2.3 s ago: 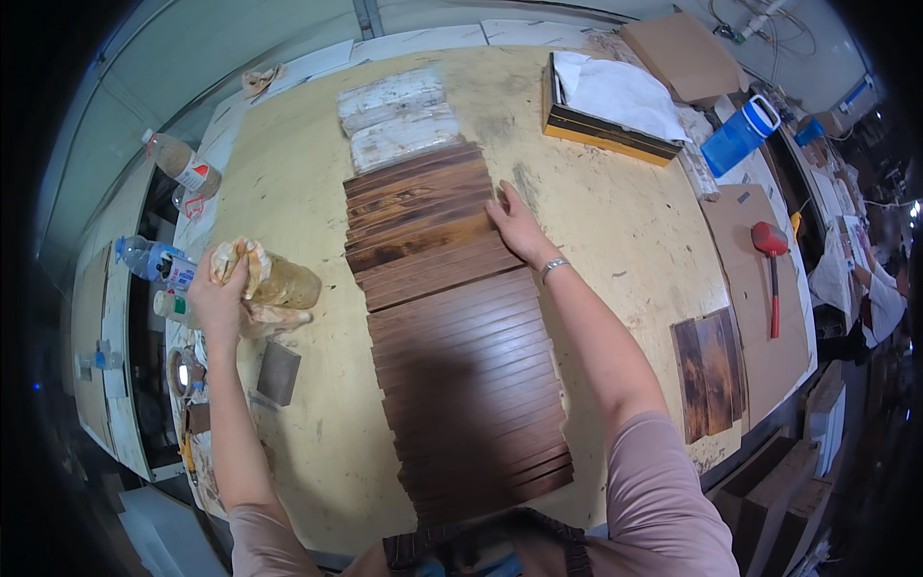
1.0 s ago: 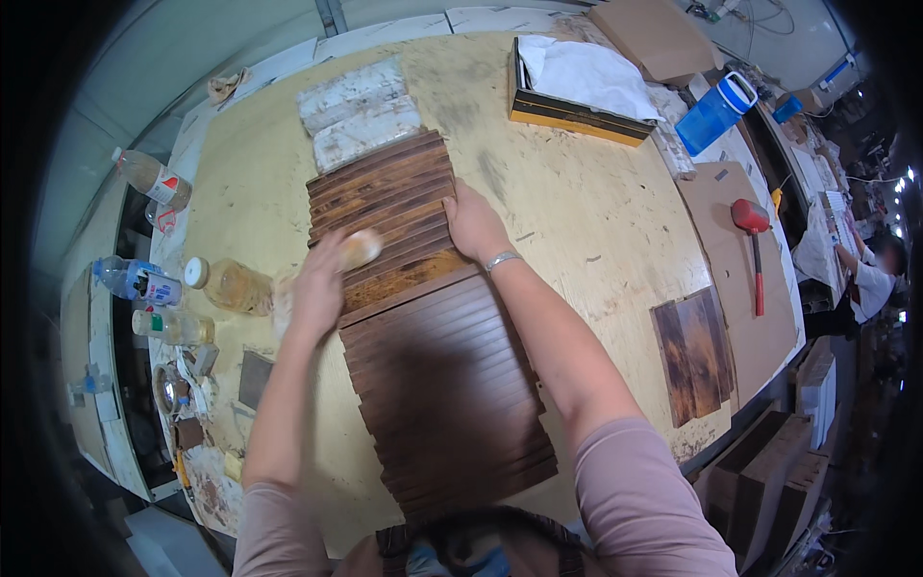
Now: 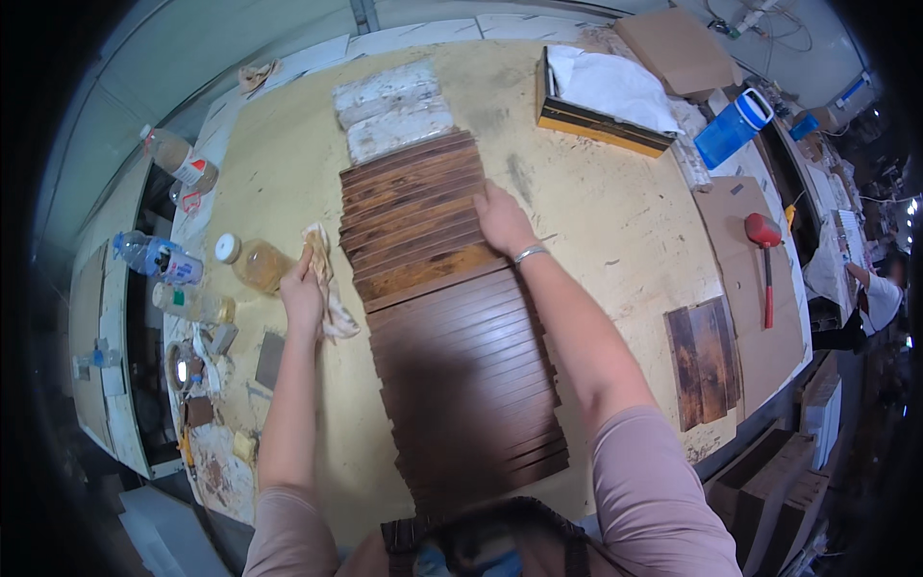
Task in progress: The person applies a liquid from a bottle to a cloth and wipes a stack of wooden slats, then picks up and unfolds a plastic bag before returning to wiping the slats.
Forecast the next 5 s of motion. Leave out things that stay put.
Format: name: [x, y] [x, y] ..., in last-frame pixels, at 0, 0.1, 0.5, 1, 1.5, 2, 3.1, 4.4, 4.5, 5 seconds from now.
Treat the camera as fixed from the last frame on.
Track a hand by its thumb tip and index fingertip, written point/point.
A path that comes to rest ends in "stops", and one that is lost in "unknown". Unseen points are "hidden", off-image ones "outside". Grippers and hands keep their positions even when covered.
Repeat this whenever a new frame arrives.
stained white cloth: [325, 281] [335, 279] [425, 249] [428, 247] [352, 303] [406, 252] [314, 378] [283, 376] [285, 376] [293, 378]
white-capped bottle of amber liquid: [260, 264] [260, 264] [260, 264] [260, 264] [260, 264] [260, 264] [260, 264] [270, 279] [273, 279] [287, 243]
left hand: [317, 267]/[319, 242] [323, 263]/[325, 242] [436, 249]/[440, 216] [442, 254]/[442, 238] [341, 249]/[342, 234] [445, 241]/[442, 235] [261, 382]/[243, 363] [250, 365]/[254, 348] [252, 364]/[256, 347] [260, 365]/[265, 346]
right hand: [475, 196]/[482, 184] [484, 192]/[491, 178] [493, 220]/[505, 199] [488, 212]/[487, 211] [490, 210]/[497, 194] [492, 209]/[494, 194] [331, 310]/[328, 321] [260, 315]/[253, 304] [265, 317]/[259, 308] [278, 310]/[283, 302]

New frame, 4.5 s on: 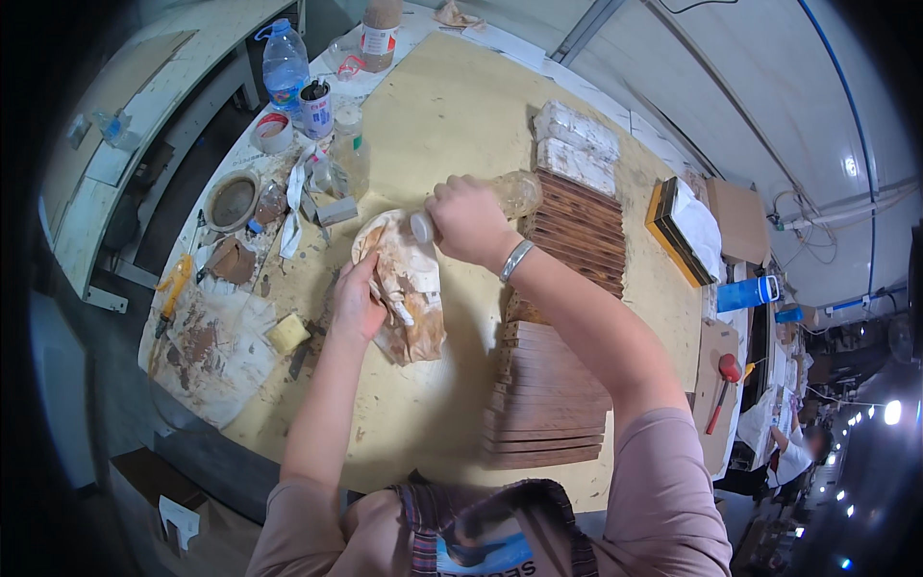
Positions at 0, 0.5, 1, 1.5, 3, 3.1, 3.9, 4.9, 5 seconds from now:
stained white cloth: [402, 284] [414, 291] [407, 295] [403, 301] [545, 265] [544, 264] [541, 229] [529, 277] [579, 317]
white-capped bottle of amber liquid: [487, 203] [516, 188] [483, 190] [452, 185] stops
left hand: [375, 251]/[384, 239] [387, 259]/[399, 245] [378, 267]/[391, 253] [376, 276]/[386, 260] [597, 278]/[612, 269] [586, 285]/[606, 269] [545, 244]/[558, 224] [536, 275]/[539, 255] [577, 318]/[580, 295]
right hand: [442, 223]/[441, 212] [453, 226]/[461, 224] [437, 202]/[439, 194] [486, 191]/[503, 163] [603, 277]/[611, 266] [602, 277]/[609, 266] [605, 274]/[608, 266] [598, 336]/[615, 317] [598, 325]/[611, 310]

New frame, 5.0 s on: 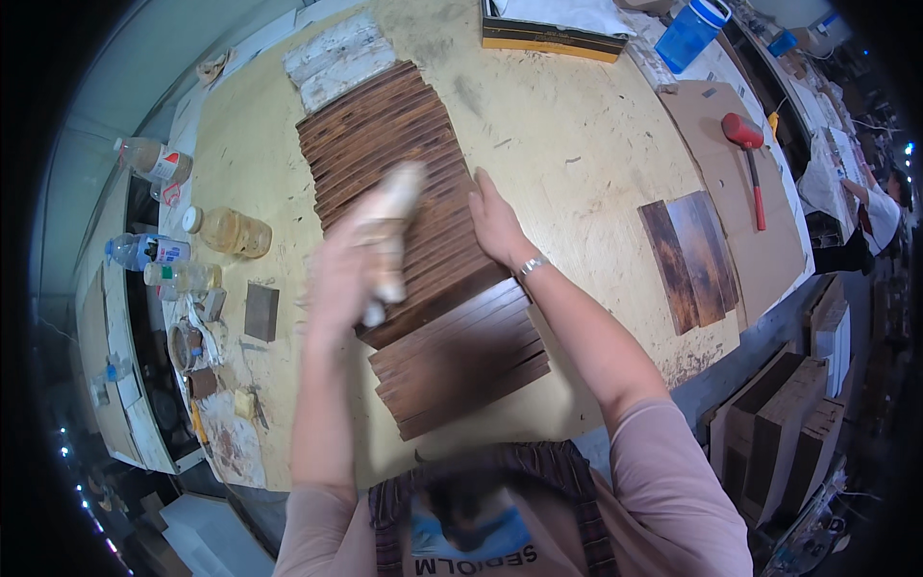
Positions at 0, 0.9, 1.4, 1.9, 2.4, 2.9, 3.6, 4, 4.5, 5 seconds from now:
stained white cloth: [382, 238] [323, 307] [325, 261] [307, 319] [329, 353] [343, 290] [432, 268] [429, 264] [435, 326] [439, 310]
stack of dark wooden slats: [415, 245] [415, 245] [415, 245] [415, 245] [417, 266] stops
left hand: [370, 246]/[371, 213] [320, 301]/[320, 281] [307, 232]/[319, 221] [298, 334]/[299, 319] [366, 380]/[366, 367] [374, 321]/[368, 300] [441, 300]/[450, 267] [428, 300]/[443, 273] [441, 348]/[452, 313] [461, 339]/[483, 306]
right hand: [468, 202]/[484, 171] [464, 190]/[467, 173] [466, 190]/[473, 170] [466, 192]/[484, 165] [507, 304]/[511, 274] [497, 281]/[504, 254] [495, 279]/[502, 257] [493, 279]/[501, 258] [499, 327]/[527, 279] [507, 321]/[515, 288]

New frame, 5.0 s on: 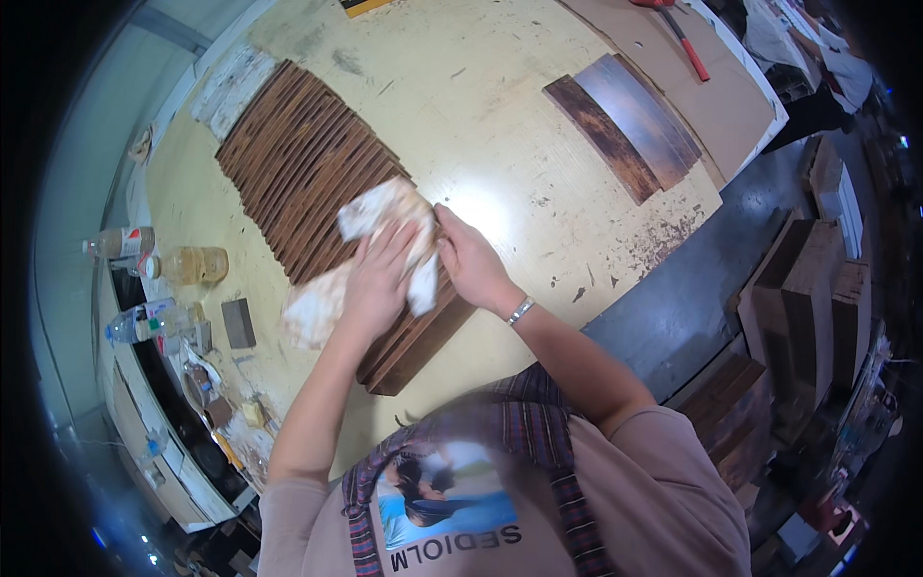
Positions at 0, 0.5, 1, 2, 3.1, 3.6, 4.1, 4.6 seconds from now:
stained white cloth: [372, 252] [297, 347] [302, 291] [347, 253] [284, 352] [276, 375] [265, 354] [270, 349]
white-capped bottle of amber liquid: [190, 265] [190, 265] [190, 265] [190, 265] [190, 265] [189, 256] [201, 317] [221, 258]
left hand: [404, 274]/[413, 235] [301, 366]/[303, 346] [310, 289]/[315, 266] [388, 261]/[391, 221] [259, 378]/[258, 358] [265, 385]/[260, 358] [236, 363]/[237, 344] [240, 360]/[241, 337]
right hand: [442, 242]/[441, 207] [443, 237]/[445, 203] [434, 220]/[441, 183] [431, 222]/[435, 188] [270, 300]/[275, 303] [194, 268]/[191, 217] [217, 311]/[199, 312] [241, 296]/[239, 293]

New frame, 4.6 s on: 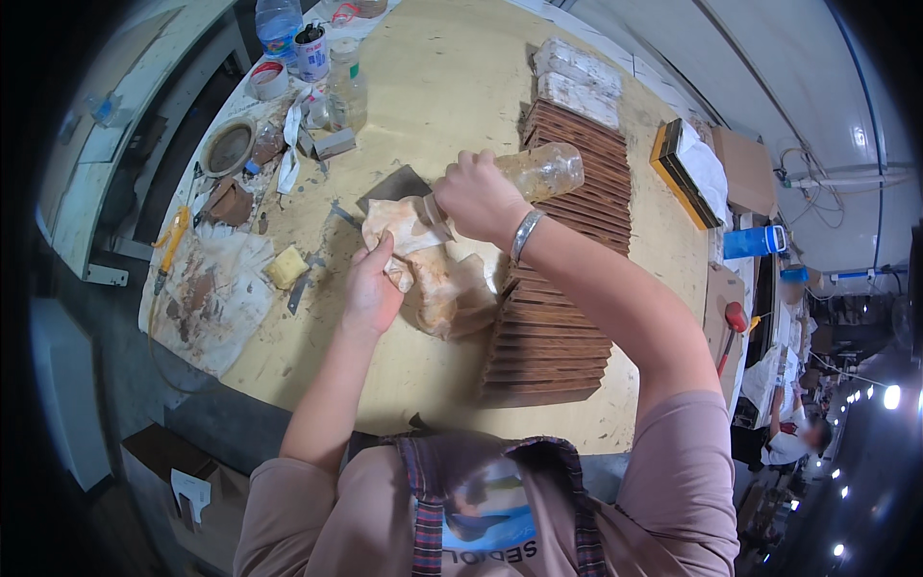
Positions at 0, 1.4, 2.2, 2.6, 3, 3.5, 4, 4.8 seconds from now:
stained white cloth: [430, 267] [500, 278] [543, 282] [520, 277] [537, 304] [560, 330] [548, 325] [555, 306]
white-capped bottle of amber liquid: [519, 179] [485, 164] stops
left hand: [386, 232]/[403, 217] [507, 294]/[513, 280] [525, 317]/[552, 293] [493, 305]/[508, 287] [533, 340]/[548, 325] [551, 375]/[571, 353] [524, 368]/[546, 348] [553, 329]/[559, 308]
right hand: [465, 205]/[463, 200] [600, 300]/[626, 273] [597, 301]/[610, 284] [597, 298]/[605, 285] [596, 292]/[604, 280] [555, 390]/[595, 341] [553, 380]/[590, 341] [591, 325]/[606, 306]

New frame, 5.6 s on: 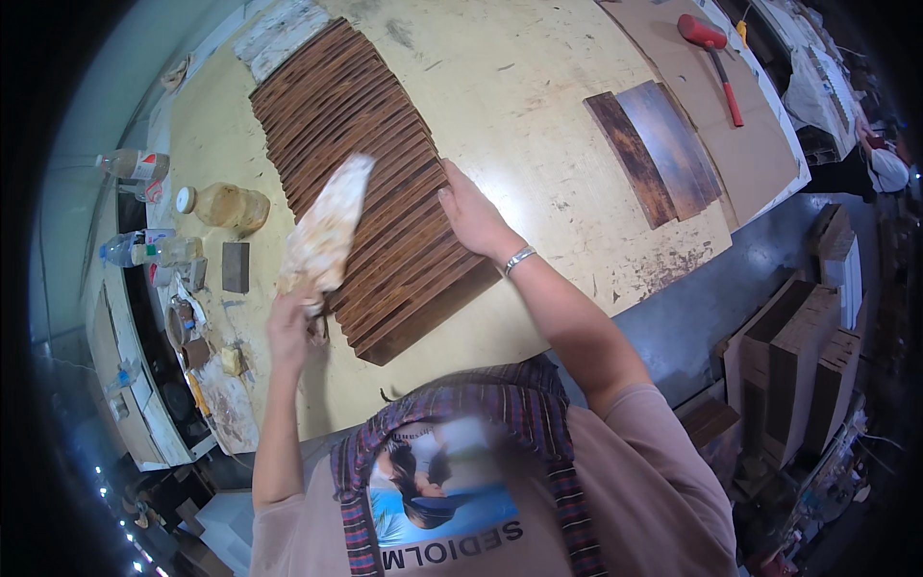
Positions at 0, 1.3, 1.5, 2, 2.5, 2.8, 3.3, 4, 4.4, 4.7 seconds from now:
stained white cloth: [326, 238] [379, 292] [335, 308] [350, 280] [390, 298] [338, 327] [395, 318] [382, 298] [356, 256] [337, 273]
left hand: [308, 300]/[314, 284] [398, 301]/[415, 279] [361, 311]/[365, 292] [374, 293]/[381, 272] [400, 318]/[407, 294] [341, 358]/[340, 335] [425, 339]/[439, 311] [403, 330]/[406, 311] [368, 273]/[377, 257] [357, 287]/[366, 271]
right hand: [444, 191]/[450, 161] [457, 226]/[459, 186] [463, 225]/[460, 183] [464, 222]/[460, 183] [463, 222]/[462, 183] [453, 256]/[458, 186] [472, 295]/[452, 215] [467, 284]/[454, 212] [417, 221]/[412, 165] [409, 222]/[405, 166]

